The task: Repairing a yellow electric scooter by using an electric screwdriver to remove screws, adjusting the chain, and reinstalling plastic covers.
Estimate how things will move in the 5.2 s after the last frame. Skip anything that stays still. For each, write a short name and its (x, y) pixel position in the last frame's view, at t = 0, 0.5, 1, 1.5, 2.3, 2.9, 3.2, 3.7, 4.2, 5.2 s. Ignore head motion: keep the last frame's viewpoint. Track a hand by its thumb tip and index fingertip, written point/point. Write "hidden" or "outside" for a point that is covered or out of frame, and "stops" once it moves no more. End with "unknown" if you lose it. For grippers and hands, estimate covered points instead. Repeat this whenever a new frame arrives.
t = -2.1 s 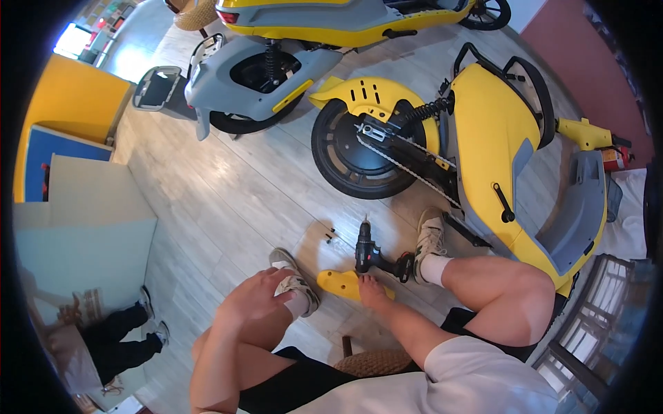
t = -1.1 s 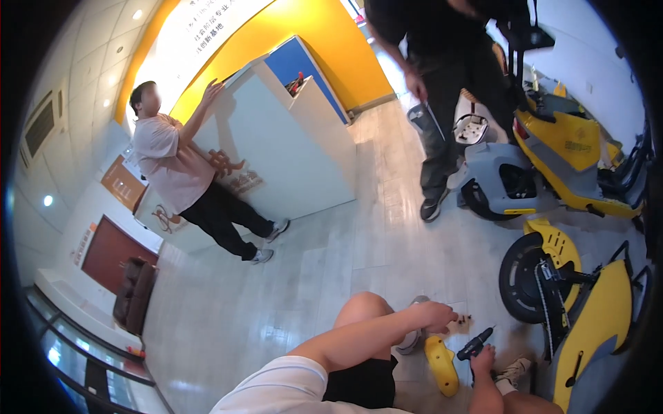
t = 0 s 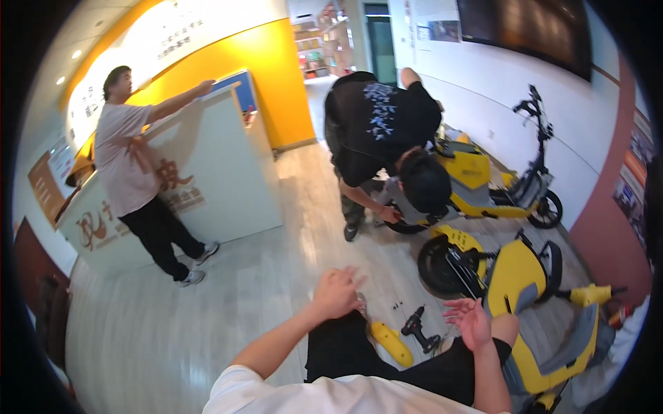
left hand: (363, 305)/(367, 278) (319, 317)/(315, 303) (300, 330)/(304, 336) (314, 327)/(322, 331) (320, 333)/(322, 334) (287, 284)/(287, 285) (345, 257)/(344, 256) (379, 292)/(378, 288) (381, 278)/(383, 272) (383, 294)/(382, 288)
right hand: (482, 297)/(456, 304) (516, 348)/(521, 341) (508, 380)/(501, 378) (503, 370)/(500, 361) (489, 383)/(490, 376) (529, 351)/(529, 356) (490, 315)/(495, 313) (424, 328)/(429, 325) (399, 336)/(403, 335) (403, 335)/(407, 332)

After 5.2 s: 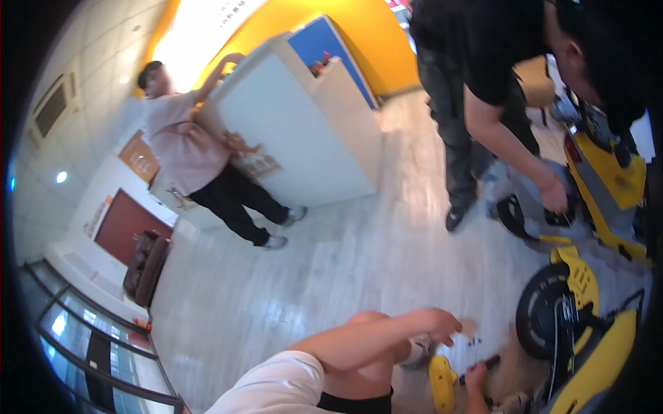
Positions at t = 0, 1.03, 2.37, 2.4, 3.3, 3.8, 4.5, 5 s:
left hand: (443, 349)/(450, 332) (454, 346)/(462, 329) (456, 344)/(466, 329) (456, 344)/(466, 329) (460, 342)/(468, 327) (461, 341)/(469, 327) (462, 340)/(470, 325) (459, 348)/(467, 333)
right hand: (464, 368)/(469, 368) (467, 342)/(473, 327) (470, 337)/(469, 337) (470, 337)/(469, 337) (465, 338)/(468, 335) (464, 337)/(467, 335) (465, 337)/(468, 334) (468, 342)/(470, 335)

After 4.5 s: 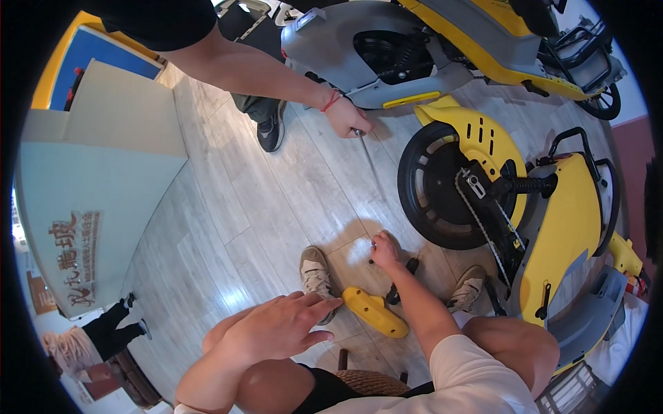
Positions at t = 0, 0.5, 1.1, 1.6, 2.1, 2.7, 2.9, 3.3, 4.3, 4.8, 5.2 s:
small black screw: (373, 244) (387, 246) (372, 251) stops
left hand: (331, 336)/(336, 301) (341, 330)/(344, 300) (332, 348)/(337, 315) (324, 361)/(334, 328) (342, 341)/(345, 308) (340, 328)/(340, 296) (345, 327)/(346, 293) (352, 329)/(353, 295) stops
right hand: (372, 248)/(373, 245) (379, 251)/(376, 243) (374, 258)/(373, 252) (368, 261)/(368, 252) (384, 309)/(381, 300) (442, 353)/(446, 327) (443, 349)/(447, 323) (442, 350)/(444, 323) stops

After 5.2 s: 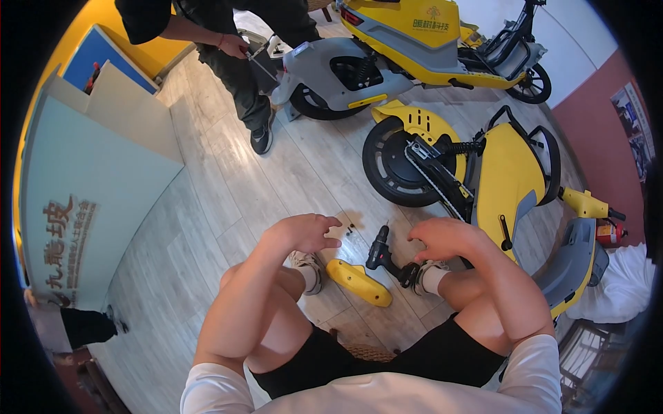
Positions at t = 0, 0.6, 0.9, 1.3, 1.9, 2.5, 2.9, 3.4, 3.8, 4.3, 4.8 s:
left hand: (340, 245)/(337, 224) (340, 245)/(337, 224) (340, 245)/(336, 224) (340, 245)/(336, 224) (340, 245)/(337, 225) (347, 266)/(350, 244) (311, 137)/(307, 129) (324, 114)/(329, 116) (341, 103)/(354, 104) (349, 108)/(354, 113) (348, 102)/(352, 106)

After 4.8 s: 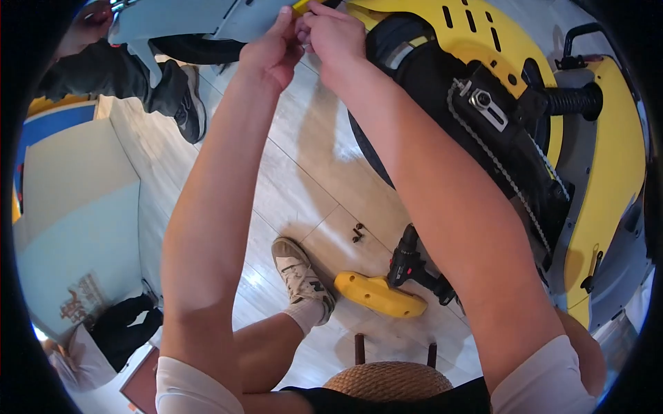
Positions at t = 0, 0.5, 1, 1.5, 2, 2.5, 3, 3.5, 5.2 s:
left hand: (286, 9)/(300, 14) (279, 11)/(291, 15) (243, 12)/(263, 12) (236, 7)/(259, 3) (232, 8)/(270, 4) (235, 16)/(280, 15) (237, 11)/(266, 5) (280, 201)/(276, 181) (313, 139)/(322, 119)
right hand: (309, 22)/(309, 11) (322, 27)/(319, 12) outside outside (314, 2)/(297, 7) (301, 24)/(301, 9) (329, 4)/(326, 11) (400, 216)/(401, 214) unknown

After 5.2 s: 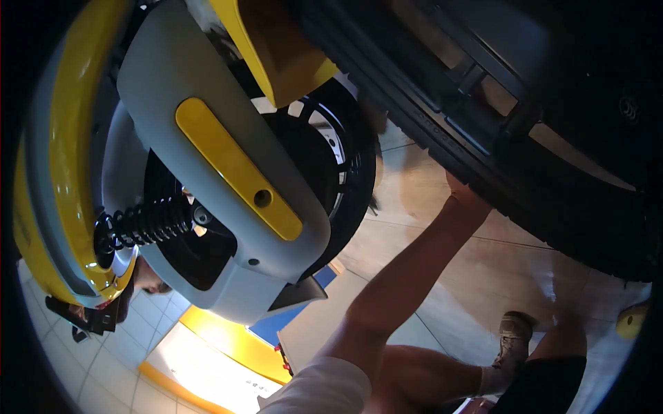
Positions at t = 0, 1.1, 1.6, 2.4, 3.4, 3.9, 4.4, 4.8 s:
left hand: (497, 168)/(483, 140) (509, 152)/(481, 101) (521, 154)/(493, 103) (522, 144)/(481, 88) (522, 156)/(489, 98) (510, 148)/(482, 96) (512, 152)/(487, 101) (512, 157)/(486, 101)

